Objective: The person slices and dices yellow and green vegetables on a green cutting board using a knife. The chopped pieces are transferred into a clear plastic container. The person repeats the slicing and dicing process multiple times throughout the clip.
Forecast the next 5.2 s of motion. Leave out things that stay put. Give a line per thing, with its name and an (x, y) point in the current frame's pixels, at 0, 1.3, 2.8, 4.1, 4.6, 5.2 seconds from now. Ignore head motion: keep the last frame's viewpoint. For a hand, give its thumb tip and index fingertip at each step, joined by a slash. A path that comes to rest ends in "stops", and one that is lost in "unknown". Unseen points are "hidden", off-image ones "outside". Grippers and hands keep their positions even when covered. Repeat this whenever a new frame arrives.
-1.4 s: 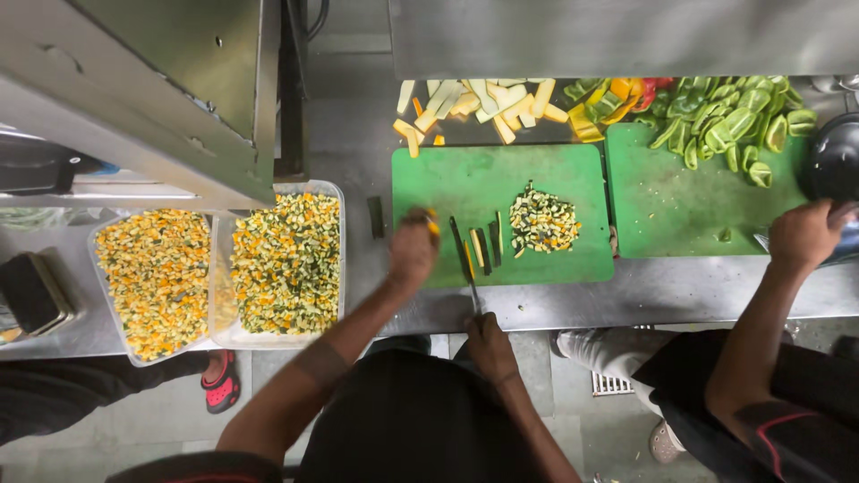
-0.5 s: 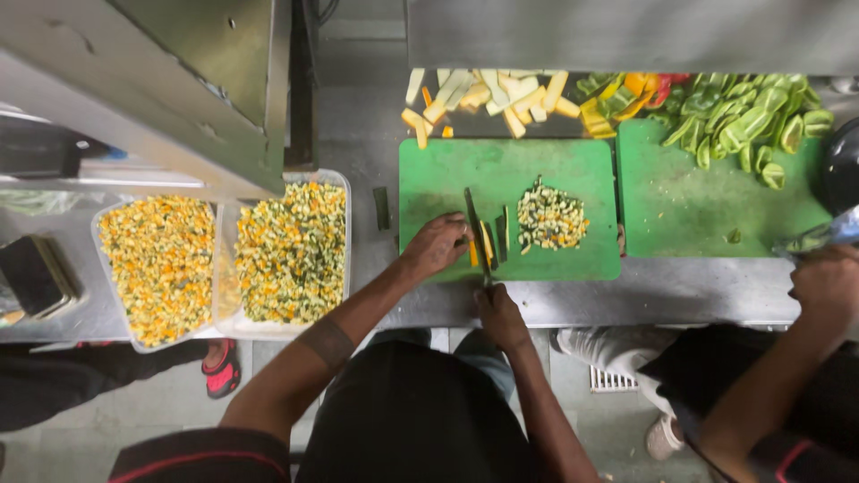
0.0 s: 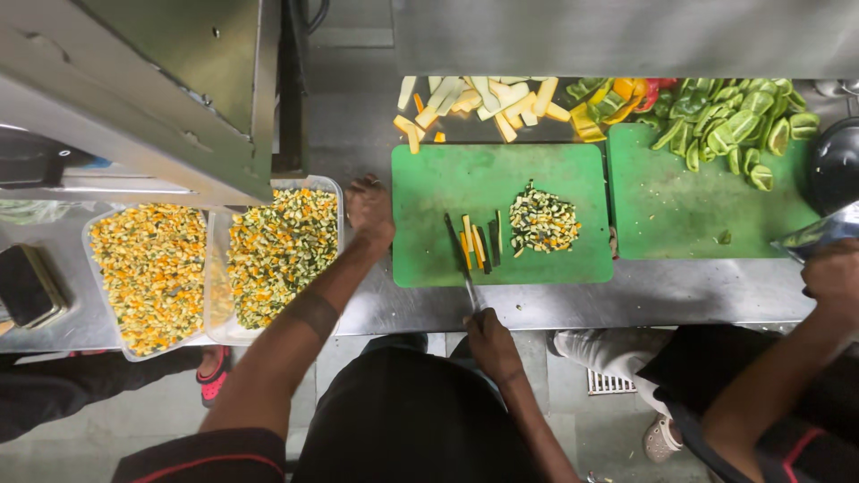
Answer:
yellow zucchini slice: (412, 140) (412, 140) (407, 138) (452, 262) (453, 260) (459, 256)
yellow zucchini slice: (405, 127) (405, 127) (405, 127) (405, 127) (405, 127) (430, 196)
left hand: (369, 194)/(368, 184) (449, 260)/(451, 242) (409, 180)/(410, 153) (444, 261)/(445, 250) (446, 259)/(444, 250) (395, 122)/(396, 116)

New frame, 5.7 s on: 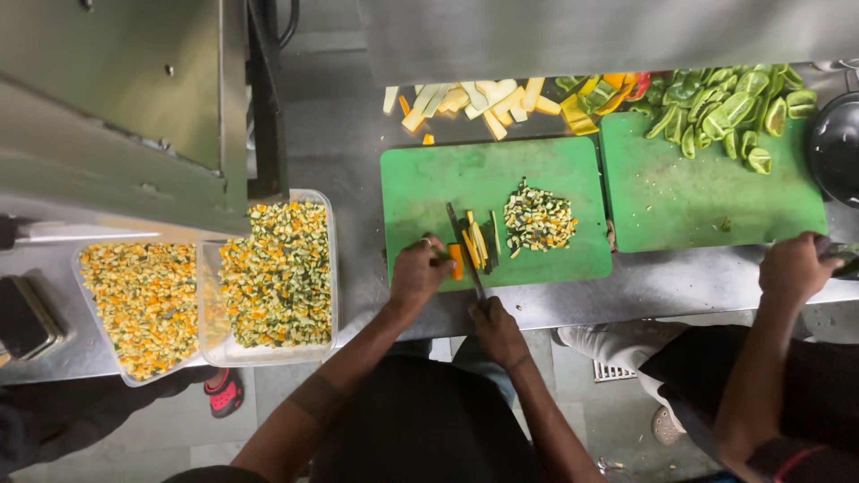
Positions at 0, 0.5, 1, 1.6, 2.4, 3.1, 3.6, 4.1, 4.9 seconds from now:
kitchen knife: (468, 259) (472, 269) (465, 265) (462, 280) (472, 261) (466, 264) (464, 265) stops
dark green zucchini slices: hidden hidden hidden hidden (432, 243) (452, 261) stops
left hand: (451, 264)/(442, 253) (457, 269)/(458, 254) (454, 269)/(455, 257) (448, 108)/(438, 91) (436, 258)/(405, 264) (441, 271)/(451, 251) (440, 271)/(447, 255) (442, 272)/(444, 255) (443, 272)/(440, 260)
right hand: (475, 309)/(483, 312) (480, 323)/(492, 325) (463, 313)/(479, 315) (467, 336)/(472, 338) (477, 311)/(485, 316) (467, 319)/(479, 320) (472, 320)/(487, 322) (466, 316)/(482, 315) (460, 326)/(467, 325)

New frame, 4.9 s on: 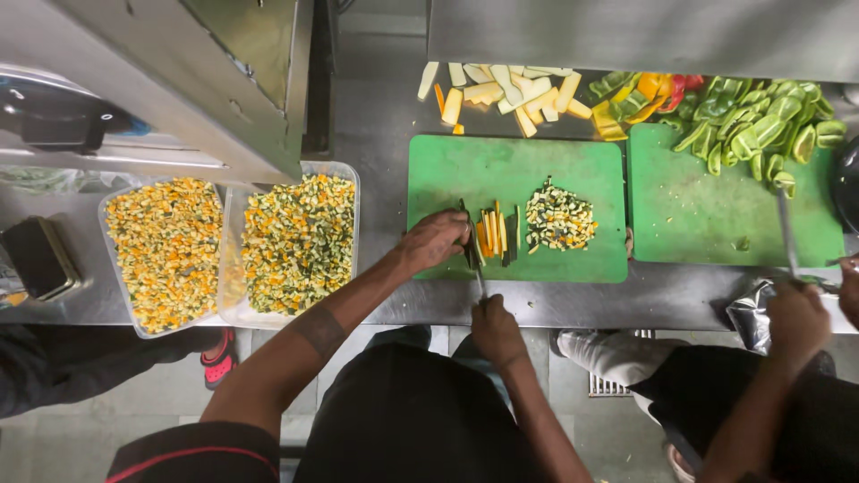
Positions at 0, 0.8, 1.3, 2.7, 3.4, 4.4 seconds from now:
dark green zucchini slices: (471, 246) (463, 238) (464, 240) (466, 238) (475, 227) hidden
yellow zucchini slice: (451, 106) (451, 106) (451, 106) (451, 106) (462, 92) (455, 252)
left hand: (462, 253)/(461, 240) (441, 257)/(450, 233) (452, 258)/(454, 233) (453, 248)/(452, 237) (471, 112)/(454, 92) (448, 265)/(457, 242)
right hand: (471, 310)/(477, 310) (471, 302)/(481, 307) (470, 304)/(484, 305) (454, 298)/(469, 292) (470, 304)/(476, 309) (473, 307)/(485, 308)

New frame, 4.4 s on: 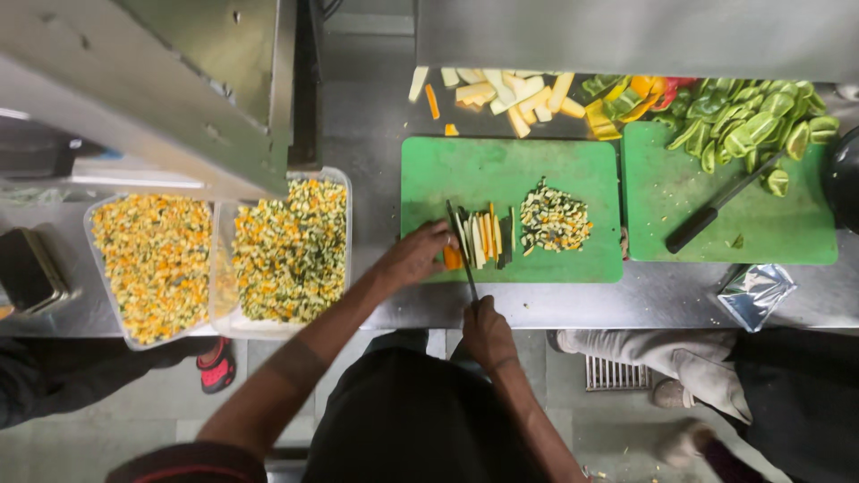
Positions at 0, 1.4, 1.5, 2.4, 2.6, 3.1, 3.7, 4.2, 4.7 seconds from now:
yellow zucchini slice: (451, 254) (459, 244) (461, 236) (457, 236) (457, 236) hidden hidden hidden hidden
pale green-skinned zucchini slice: (417, 83) (417, 83) (417, 83) (433, 148) (442, 240) (441, 245) (448, 235) (448, 243) hidden
left hand: (444, 267)/(453, 244) (448, 250)/(449, 239) (448, 246)/(448, 237) (436, 168)/(431, 168) (444, 260)/(437, 261) (437, 248)/(437, 230) (440, 244)/(439, 225) (454, 170)/(445, 162) (470, 102)/(461, 102)
right hand: (471, 308)/(483, 309) (458, 306)/(471, 305) (453, 298)/(459, 294) (466, 301)/(474, 305) (465, 304)/(471, 311) (464, 308)/(473, 309) (455, 305)/(471, 306) (468, 302)/(472, 311) (465, 299)/(476, 300)

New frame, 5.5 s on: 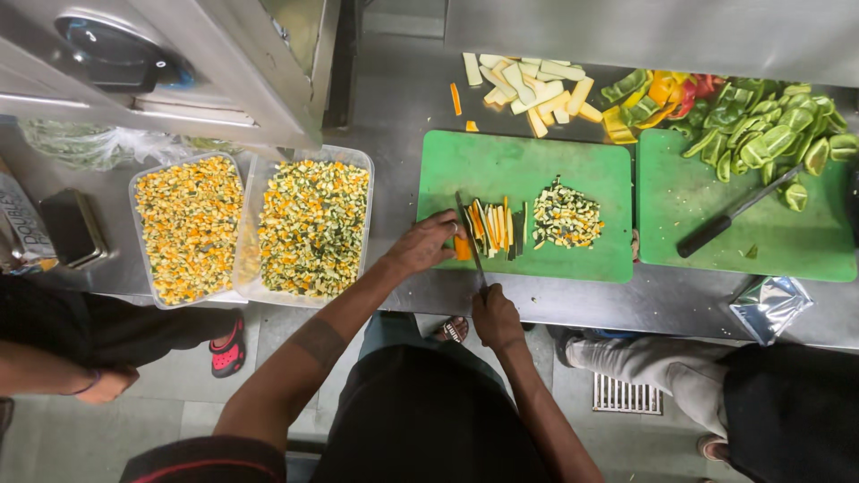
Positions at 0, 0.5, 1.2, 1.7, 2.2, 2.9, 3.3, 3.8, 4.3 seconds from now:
long yellow zucchini slice: hidden hidden hidden hidden (511, 88) (458, 236) (463, 237) (464, 240) (463, 245)
left hand: (451, 257)/(459, 238) (456, 256)/(459, 238) (455, 245)/(459, 230) (510, 105)/(511, 83) (486, 107)/(480, 108) (452, 260)/(458, 231) (460, 264)/(465, 233) (460, 268)/(462, 236) (456, 264)/(457, 237)

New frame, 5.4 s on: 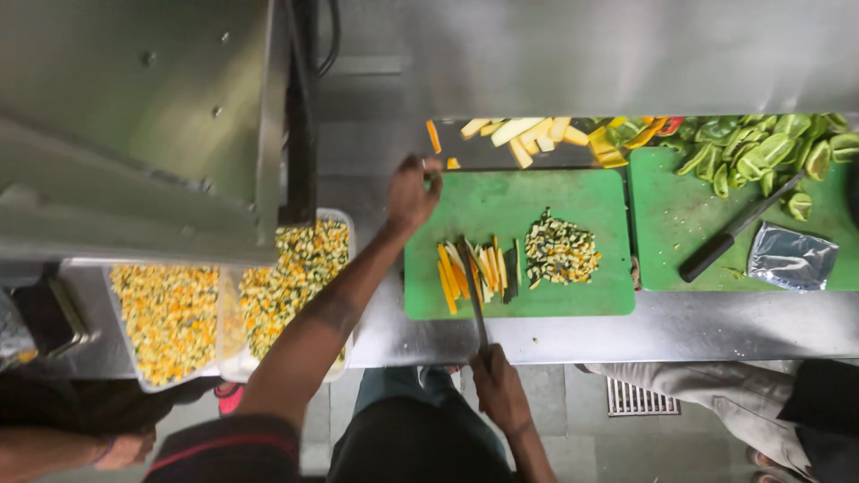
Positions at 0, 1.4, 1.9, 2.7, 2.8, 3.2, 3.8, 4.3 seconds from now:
kitchen knife: (475, 298) (451, 297) (453, 299) (444, 290) (447, 287) (448, 295) (523, 252) (515, 228)
left hand: (439, 178)/(436, 169) (433, 307)/(434, 290) (430, 301)/(428, 291) (433, 298)/(430, 289) (434, 300)/(432, 288) (441, 301)/(443, 285) (428, 281)/(465, 228) (428, 264)/(478, 230)
right hand: (474, 355)/(479, 362) (465, 349)/(479, 348) (459, 349)/(474, 344) (448, 348)/(452, 342) (456, 349)/(461, 350) (456, 350)/(458, 353) (485, 317)/(513, 299) (490, 287)/(503, 268)

